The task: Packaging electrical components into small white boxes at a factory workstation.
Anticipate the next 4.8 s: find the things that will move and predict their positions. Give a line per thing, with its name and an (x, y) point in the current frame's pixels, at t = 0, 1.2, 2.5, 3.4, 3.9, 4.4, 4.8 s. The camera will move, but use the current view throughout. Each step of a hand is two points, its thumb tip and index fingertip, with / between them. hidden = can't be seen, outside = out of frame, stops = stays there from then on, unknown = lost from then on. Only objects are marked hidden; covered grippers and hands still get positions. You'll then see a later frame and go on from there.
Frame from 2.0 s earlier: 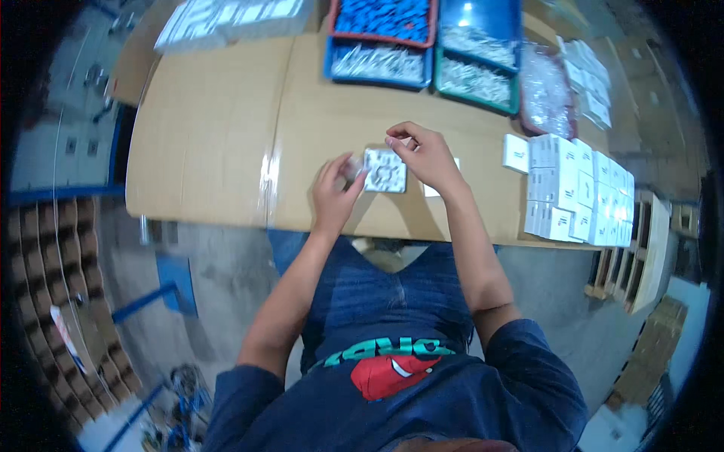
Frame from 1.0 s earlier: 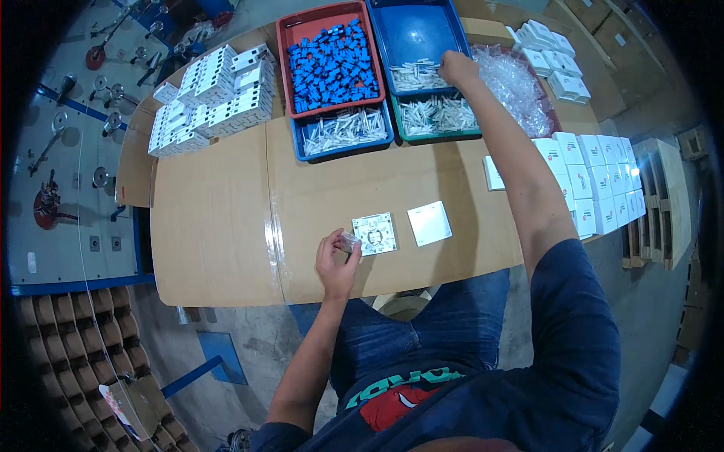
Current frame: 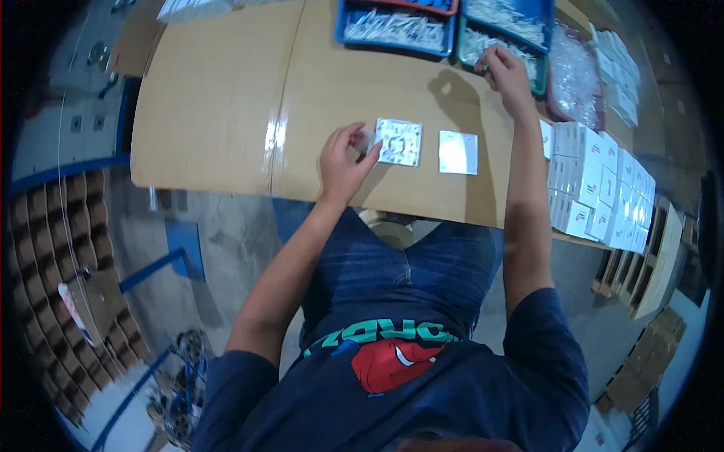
small white wall plug: (482, 69) (380, 126) hidden hidden hidden hidden hidden
small white wall plug: hidden hidden hidden (401, 30) (418, 27) (387, 133) hidden
right hand: (483, 55)/(479, 63) (385, 134)/(385, 125) (378, 139)/(375, 133) (407, 38)/(400, 33) (418, 30)/(418, 26) (390, 138)/(388, 132) (373, 140)/(374, 138)

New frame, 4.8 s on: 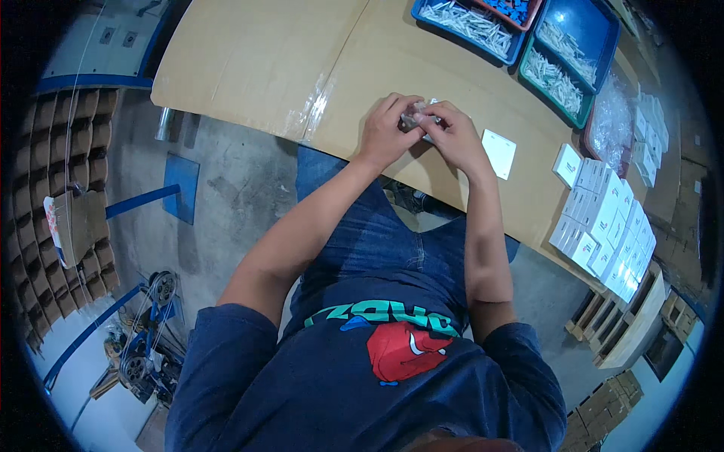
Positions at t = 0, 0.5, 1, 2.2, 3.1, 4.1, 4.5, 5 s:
small clear plastic bag: (414, 118) (415, 116) (417, 112) (409, 116) (410, 113) (421, 157) (439, 172) (462, 187)
small white wall plug: hidden hidden hidden (543, 76) (459, 119) (436, 153) hidden hidden
left hand: (424, 126)/(420, 102) (430, 126)/(412, 89) (423, 122)/(414, 99) (422, 124)/(412, 100) (426, 125)/(416, 99) (430, 169)/(429, 134) (443, 176)/(446, 154) (461, 174)/(463, 168)
right hand: (421, 117)/(420, 115) (427, 112)/(420, 113) (434, 111)/(428, 108) (542, 78)/(543, 79) (468, 125)/(466, 120) (441, 165)/(446, 156) (456, 175)/(457, 166) (483, 200)/(484, 189)

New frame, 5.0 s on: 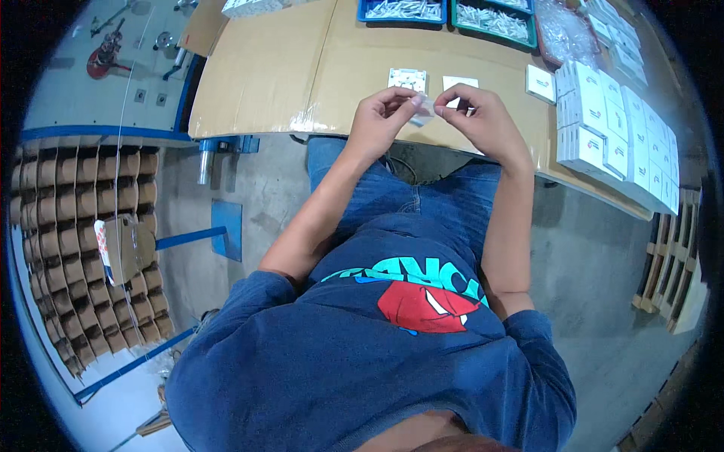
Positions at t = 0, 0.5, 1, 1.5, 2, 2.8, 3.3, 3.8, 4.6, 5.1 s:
small clear plastic bag: (421, 111) (414, 86) (409, 89) (419, 87) (418, 90) (417, 95) (420, 96) stops
left hand: (415, 100)/(420, 100) (400, 80)/(407, 77) (394, 83)/(401, 76) (402, 77)/(406, 71) (403, 79)/(406, 77) (407, 84)/(408, 81) (412, 86)/(413, 83) (415, 89)/(415, 86) (415, 87)/(417, 85) (413, 89)/(421, 87)
right hand: (439, 110)/(440, 105) (435, 87)/(431, 79) (425, 86)/(421, 79) (433, 83)/(433, 80) (432, 84)/(431, 82) (426, 86)/(427, 83) (428, 87)/(427, 84) (424, 91)/(427, 92) stops

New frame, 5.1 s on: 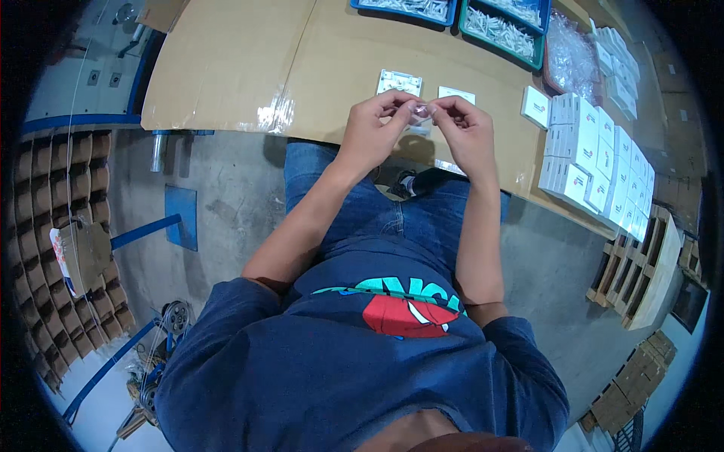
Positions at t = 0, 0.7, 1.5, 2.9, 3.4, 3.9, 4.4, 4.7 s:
small clear plastic bag: (421, 118) (419, 137) (401, 99) stops
left hand: (412, 105)/(420, 103) (412, 136)/(413, 125) (394, 98)/(390, 89) (384, 93)/(380, 88) (386, 94)/(379, 90) (384, 104)/(382, 93) stops
right hand: (430, 109)/(428, 108) (435, 136)/(428, 132) (414, 100)/(410, 92) (406, 107)/(408, 103) (407, 104)/(410, 101) (407, 103)/(409, 100) (405, 114)/(407, 100) (407, 107)/(408, 101)

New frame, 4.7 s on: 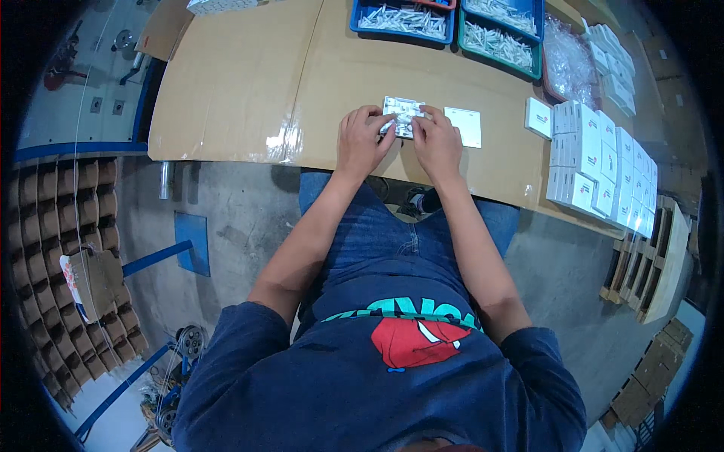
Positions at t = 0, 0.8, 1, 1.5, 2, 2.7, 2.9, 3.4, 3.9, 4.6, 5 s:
small blue connector: hidden hidden hidden hidden hidden hidden hidden outside (455, 15) (392, 100) (393, 100)
left hand: (392, 129)/(391, 116) (398, 135)/(390, 118) (399, 132)/(391, 116) (396, 142)/(375, 92) (401, 141)/(381, 95) (401, 140)/(380, 94) (402, 141)/(381, 95) (400, 139)/(379, 94) (397, 141)/(379, 99) (402, 137)/(383, 94) (403, 136)/(383, 93)
right hand: (413, 128)/(414, 122) (416, 128)/(418, 124) (417, 126)/(420, 121) (440, 110)/(438, 104) outside outside outside outside (451, 29)/(457, 10) (397, 107)/(394, 92) (398, 106)/(394, 93)

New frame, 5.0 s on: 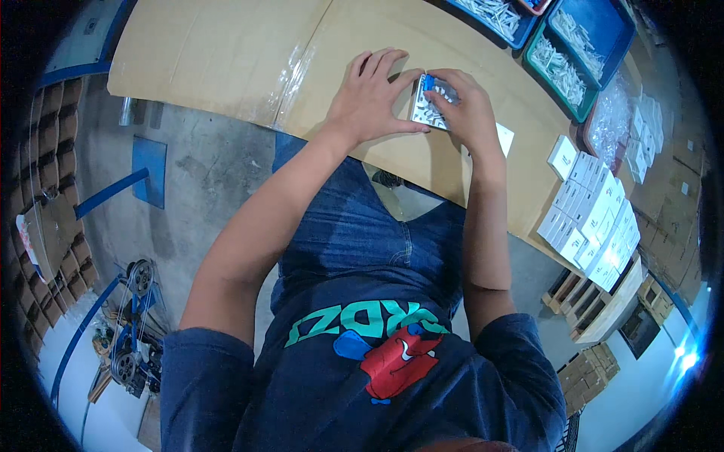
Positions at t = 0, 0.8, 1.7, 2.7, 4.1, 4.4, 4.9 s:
small clear plastic bag: (430, 110) (430, 110) (430, 110) (428, 127) (439, 138) (466, 144) hidden
white square box base: (434, 103) (434, 103) (434, 103) (429, 126) (443, 138) (471, 144) (488, 154)
white square box lid: (494, 139) (494, 139) (490, 139) (516, 165) (513, 166) (557, 196) (519, 219)
small blue connector: (429, 82) (427, 83) (424, 80) (420, 103) (437, 112) (466, 116) (508, 137)
left hand: (426, 127)/(421, 70) (426, 127)/(420, 71) (423, 124)/(421, 69) (429, 133)/(429, 103) (424, 119)/(444, 110) (441, 116)/(484, 120) (478, 146)/(514, 153)
right hand: (433, 92)/(434, 74) (430, 93)/(431, 74) (502, 141)/(515, 142) (545, 170)/(518, 136) (540, 168)/(511, 135) (570, 202)/(566, 153) (472, 211)/(532, 165)

